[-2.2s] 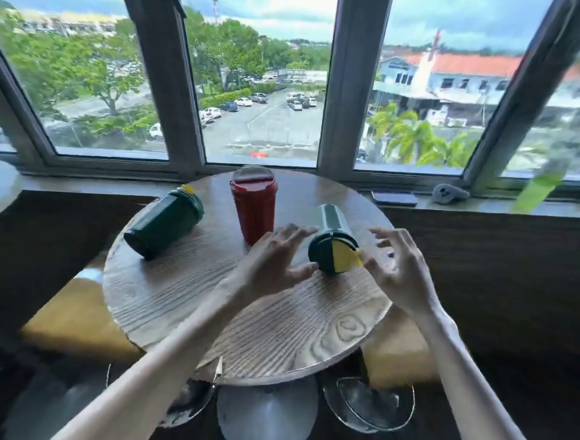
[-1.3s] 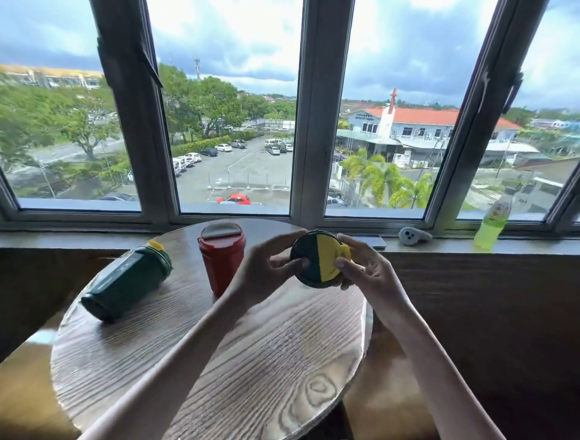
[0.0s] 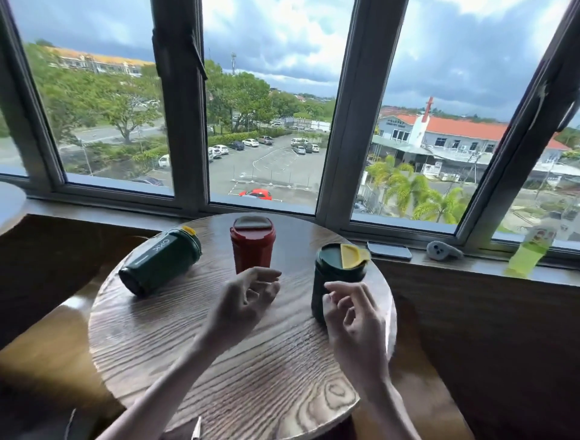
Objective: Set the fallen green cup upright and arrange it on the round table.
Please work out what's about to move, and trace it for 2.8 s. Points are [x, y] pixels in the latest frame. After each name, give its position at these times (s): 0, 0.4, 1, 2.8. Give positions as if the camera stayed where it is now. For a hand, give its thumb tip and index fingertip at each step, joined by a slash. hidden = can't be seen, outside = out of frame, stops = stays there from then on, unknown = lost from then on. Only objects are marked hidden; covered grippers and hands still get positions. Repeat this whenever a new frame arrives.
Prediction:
dark green cup with yellow lid flap: [161, 260] [160, 259] [158, 252] [161, 276]
left hand: [280, 287]/[283, 277] [137, 276]/[126, 259] [144, 275]/[138, 249] [172, 298]/[148, 257]
right hand: [327, 298]/[323, 288] [183, 263]/[196, 270] [169, 242]/[173, 250] [286, 287]/[301, 280]

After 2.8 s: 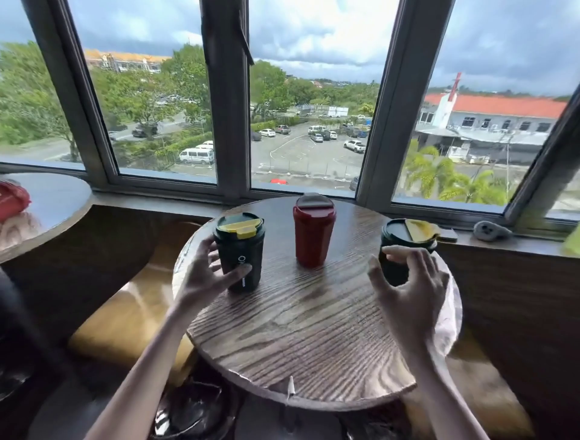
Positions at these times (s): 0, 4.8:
dark green cup with yellow lid flap: [240, 251] [291, 251]
left hand: [258, 270]/[226, 235] [301, 286]/[278, 248]

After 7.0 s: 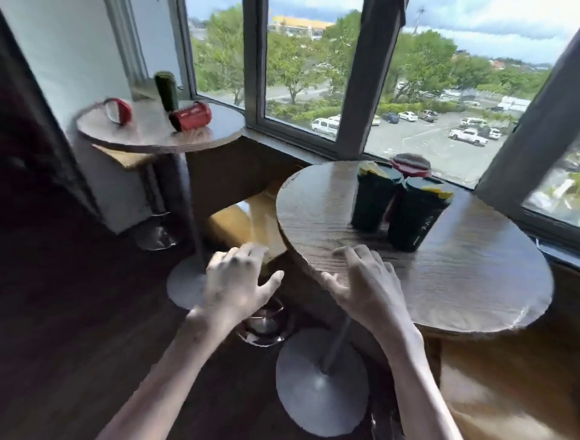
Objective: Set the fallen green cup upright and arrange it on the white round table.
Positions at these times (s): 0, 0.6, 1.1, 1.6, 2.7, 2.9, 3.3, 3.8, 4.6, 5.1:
left hand: [282, 271]/[264, 258] outside unknown
right hand: [321, 270]/[332, 248] outside unknown

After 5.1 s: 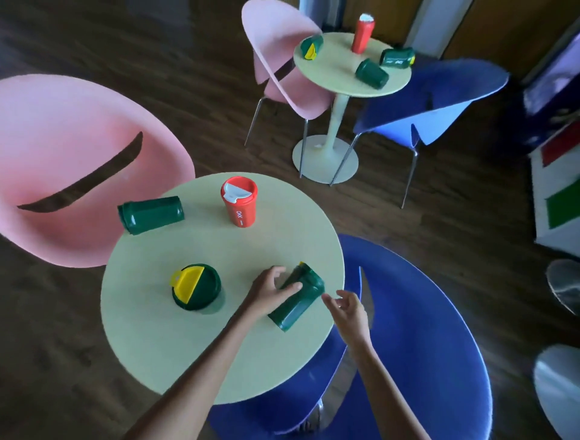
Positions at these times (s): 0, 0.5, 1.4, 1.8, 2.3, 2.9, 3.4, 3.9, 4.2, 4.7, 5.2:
green cup with yellow lid flap: [296, 297] [296, 299] [314, 268] stops
green cup with yellow lid flap: [151, 215] [151, 215] [151, 215] [151, 215] [151, 215] [151, 215] [145, 211] [153, 213] [135, 191] [157, 199] [170, 219]
left hand: [300, 285]/[287, 270] [301, 291]/[291, 280] [316, 290]/[302, 258] [316, 297]/[300, 265] [266, 317]/[257, 301] [135, 269]/[123, 258] [139, 226]/[140, 241] [134, 221]/[140, 228] [118, 200]/[116, 201] [142, 216]/[134, 196] [157, 238]/[149, 215]
right hand: [324, 295]/[335, 294] [312, 287]/[311, 289] [320, 291]/[330, 259] [318, 300]/[327, 265] [319, 300]/[321, 285] [179, 251]/[185, 228] [140, 206]/[145, 191] [132, 203]/[138, 199] [126, 183]/[131, 170] [161, 214]/[167, 191] [177, 239]/[185, 217]

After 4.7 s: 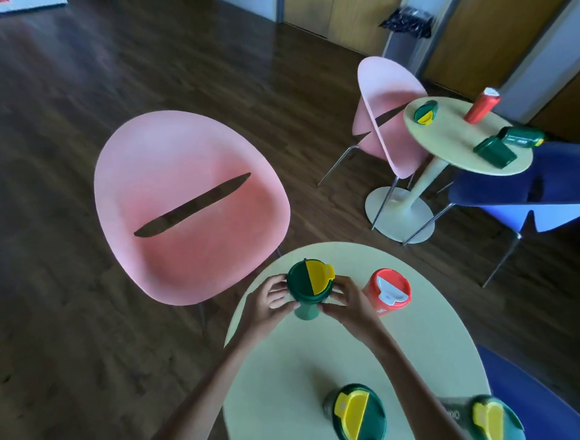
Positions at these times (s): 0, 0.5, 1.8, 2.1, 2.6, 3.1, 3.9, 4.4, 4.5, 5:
green cup with yellow lid flap: [355, 412] [355, 412] [361, 403] [352, 375] [344, 375] stops
green cup with yellow lid flap: [483, 419] [483, 419] [468, 424] [415, 403] [401, 397] [402, 398] [394, 392] stops
green cup with yellow lid flap: [309, 286] [314, 307] [316, 313] stops
left hand: [298, 308]/[289, 280] [303, 330]/[293, 299] outside/[366, 378] [368, 417]/[355, 348] [361, 418]/[347, 348] [357, 412]/[334, 343] [362, 419]/[338, 355] [360, 420]/[343, 358] stops
right hand: [317, 308]/[325, 281] [321, 335]/[329, 308] outside/[490, 399] [418, 439]/[434, 378] outside/[413, 362] [409, 436]/[423, 363] [396, 426]/[423, 364] [392, 426]/[423, 366] stops

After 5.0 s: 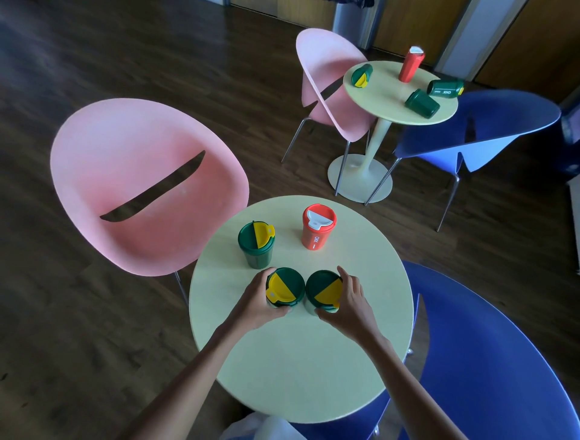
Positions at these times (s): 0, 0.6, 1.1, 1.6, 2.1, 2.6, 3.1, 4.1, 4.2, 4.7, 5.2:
green cup with yellow lid flap: [257, 244] [261, 241] [262, 241] [267, 242] [266, 245] [281, 242] [293, 248] [290, 252] stops
red cup with white lid flap: [318, 227] [318, 225] [315, 227] [321, 233] [326, 235] [324, 245] [326, 251] stops
left hand: [290, 308]/[278, 268] [268, 253]/[259, 216] [264, 256]/[270, 219] [268, 257]/[274, 217] [268, 258]/[261, 217] [286, 254]/[280, 218] [293, 263]/[296, 226] [292, 262]/[293, 228] [292, 262]/[288, 227] [291, 261]/[286, 228] [293, 256]/[282, 220]
right hand: [316, 310]/[339, 266] [321, 240]/[330, 209] [325, 235]/[313, 203] [316, 241]/[327, 204] [324, 251]/[336, 210] [324, 258]/[327, 222] [325, 267]/[328, 229] [318, 268]/[327, 233] [317, 268]/[331, 233] [317, 267]/[331, 234] [319, 259]/[338, 231]

